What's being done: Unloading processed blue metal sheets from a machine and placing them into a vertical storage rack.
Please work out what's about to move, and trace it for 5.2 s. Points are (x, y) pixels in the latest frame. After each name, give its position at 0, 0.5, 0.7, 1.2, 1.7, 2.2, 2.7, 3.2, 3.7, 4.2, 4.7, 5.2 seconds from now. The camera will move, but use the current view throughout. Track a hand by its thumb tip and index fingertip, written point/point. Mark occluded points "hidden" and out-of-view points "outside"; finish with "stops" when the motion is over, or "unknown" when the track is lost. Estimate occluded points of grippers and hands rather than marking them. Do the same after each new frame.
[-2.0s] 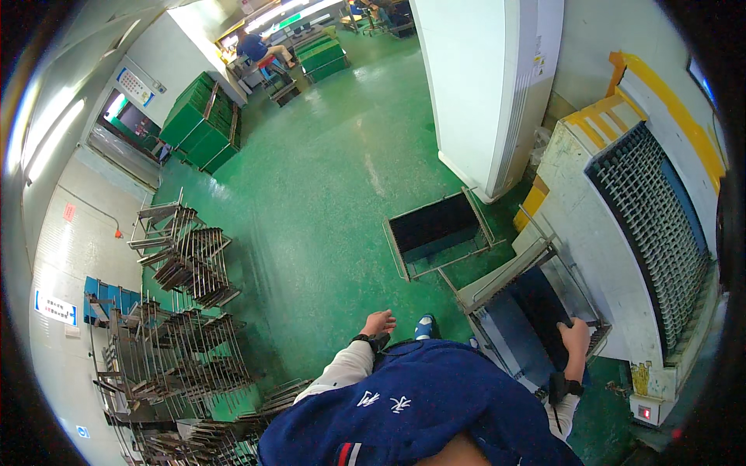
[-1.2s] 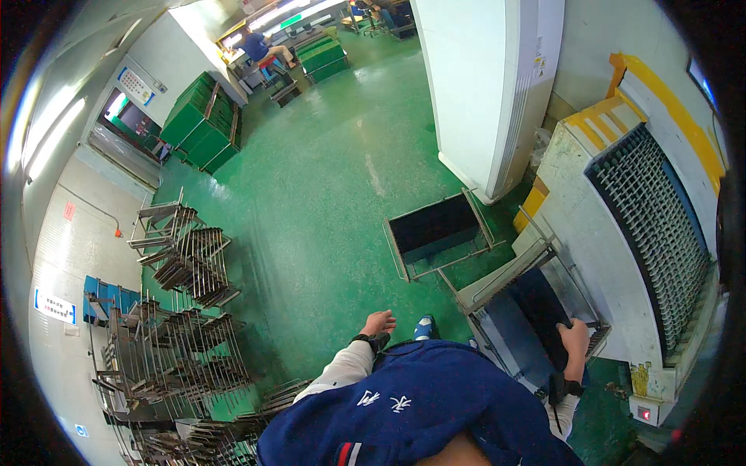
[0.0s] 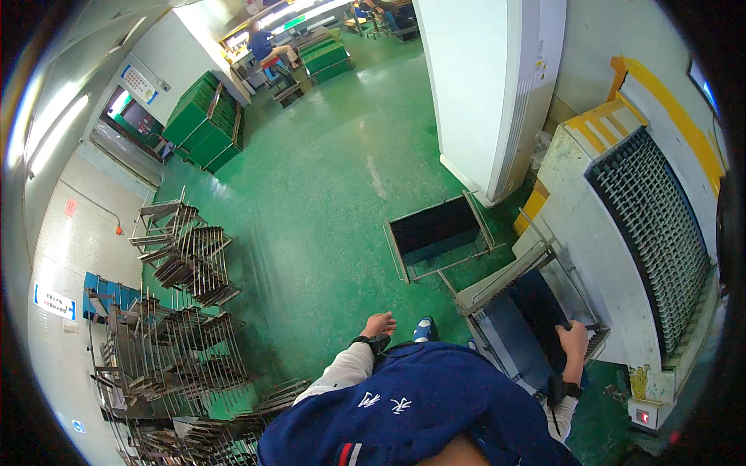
blue metal sheet: (543, 317) (541, 320) (544, 322) (576, 325) (665, 251) (677, 250) (688, 227) stops
left hand: (390, 313)/(391, 316) (391, 312)/(393, 316) (394, 312)/(396, 315) (403, 309)/(403, 312) (407, 304)/(408, 306) (395, 308)/(397, 312) (388, 315)/(391, 318) (385, 318)/(389, 321) (389, 317)/(392, 321) (395, 303)/(397, 307) (397, 295)/(400, 299) (395, 295)/(397, 299)
right hand: (559, 329)/(570, 326) (558, 332)/(567, 331) (563, 332)/(572, 331) (607, 343)/(617, 335) (653, 342)/(665, 333) (661, 292)/(660, 290) (663, 261)/(661, 259) (670, 241)/(666, 240) (645, 258)/(638, 256) (547, 339)/(546, 332) (538, 344)/(539, 341) (538, 343)/(544, 342)

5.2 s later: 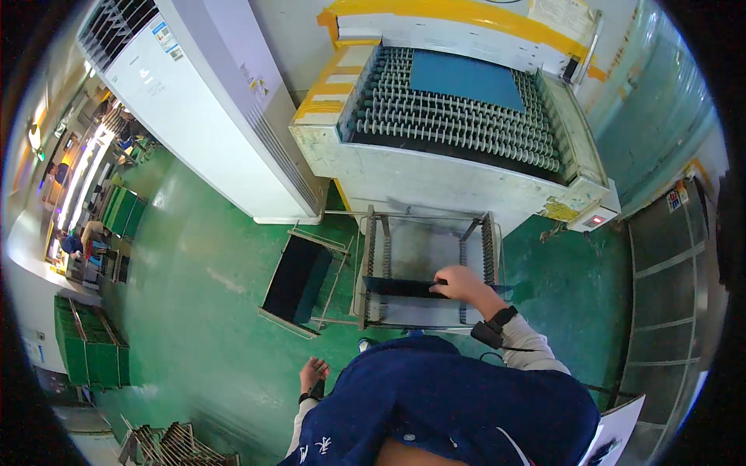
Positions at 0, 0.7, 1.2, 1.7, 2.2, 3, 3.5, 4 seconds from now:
blue metal sheet: (429, 289) (425, 286) (423, 288) (435, 277) (458, 158) (466, 140) (469, 128) (468, 125)
right hand: (435, 291)/(440, 283) (436, 289)/(441, 281) (439, 290)/(442, 283) (472, 269)/(473, 256) (533, 186)/(530, 183) (477, 181)/(475, 185) (474, 165)/(472, 171) (472, 163)/(466, 169)

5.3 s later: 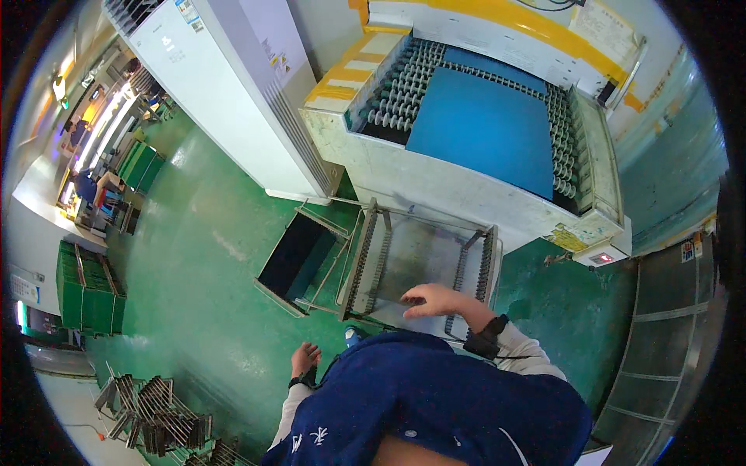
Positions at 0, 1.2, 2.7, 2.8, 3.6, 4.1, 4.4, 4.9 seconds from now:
blue metal sheet: (410, 327) (408, 308) stops

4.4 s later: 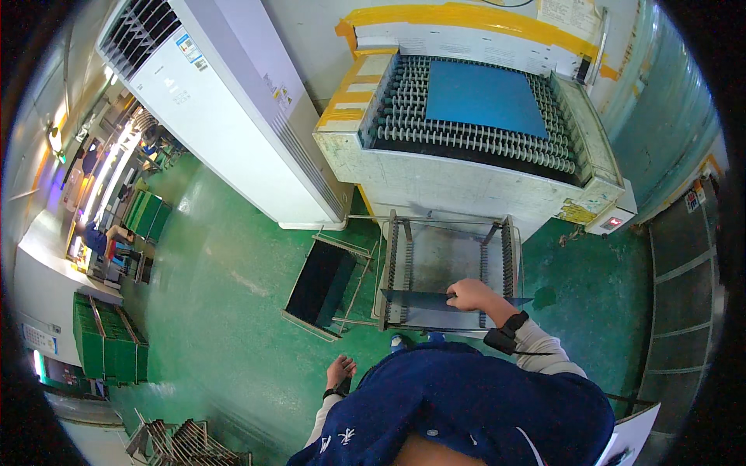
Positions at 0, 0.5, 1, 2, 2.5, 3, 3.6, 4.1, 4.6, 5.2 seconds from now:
blue metal sheet: (446, 301) (446, 300) (446, 300) (447, 300) (447, 301) (447, 305) (460, 291) (462, 266) (478, 164) (489, 154)
right hand: (451, 304)/(451, 294) (451, 304)/(451, 294) (451, 304)/(451, 294) (451, 304)/(451, 294) (451, 304)/(451, 294) (452, 308)/(453, 302) (472, 289)/(476, 282) (499, 261)/(503, 253) (532, 202)/(527, 198) (502, 197)/(499, 200)

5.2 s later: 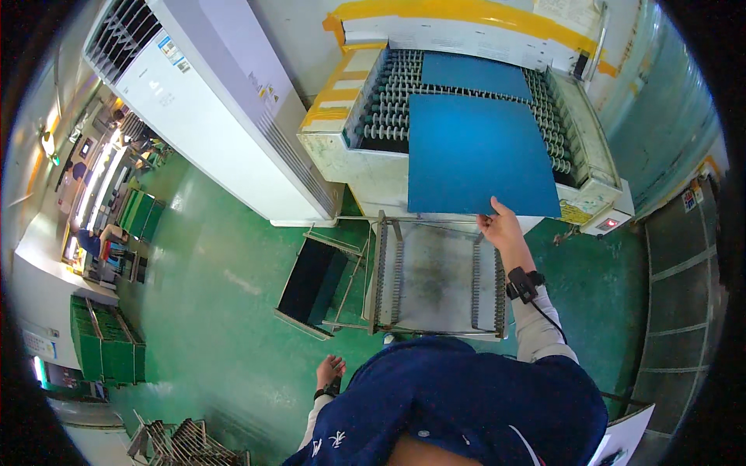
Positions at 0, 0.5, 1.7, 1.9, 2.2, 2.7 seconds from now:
blue metal sheet: (480, 154) (477, 144) (481, 140) stops
right hand: (494, 199)/(491, 201) (489, 185)/(485, 189) (484, 175)/(481, 177) (481, 176)/(479, 177) stops

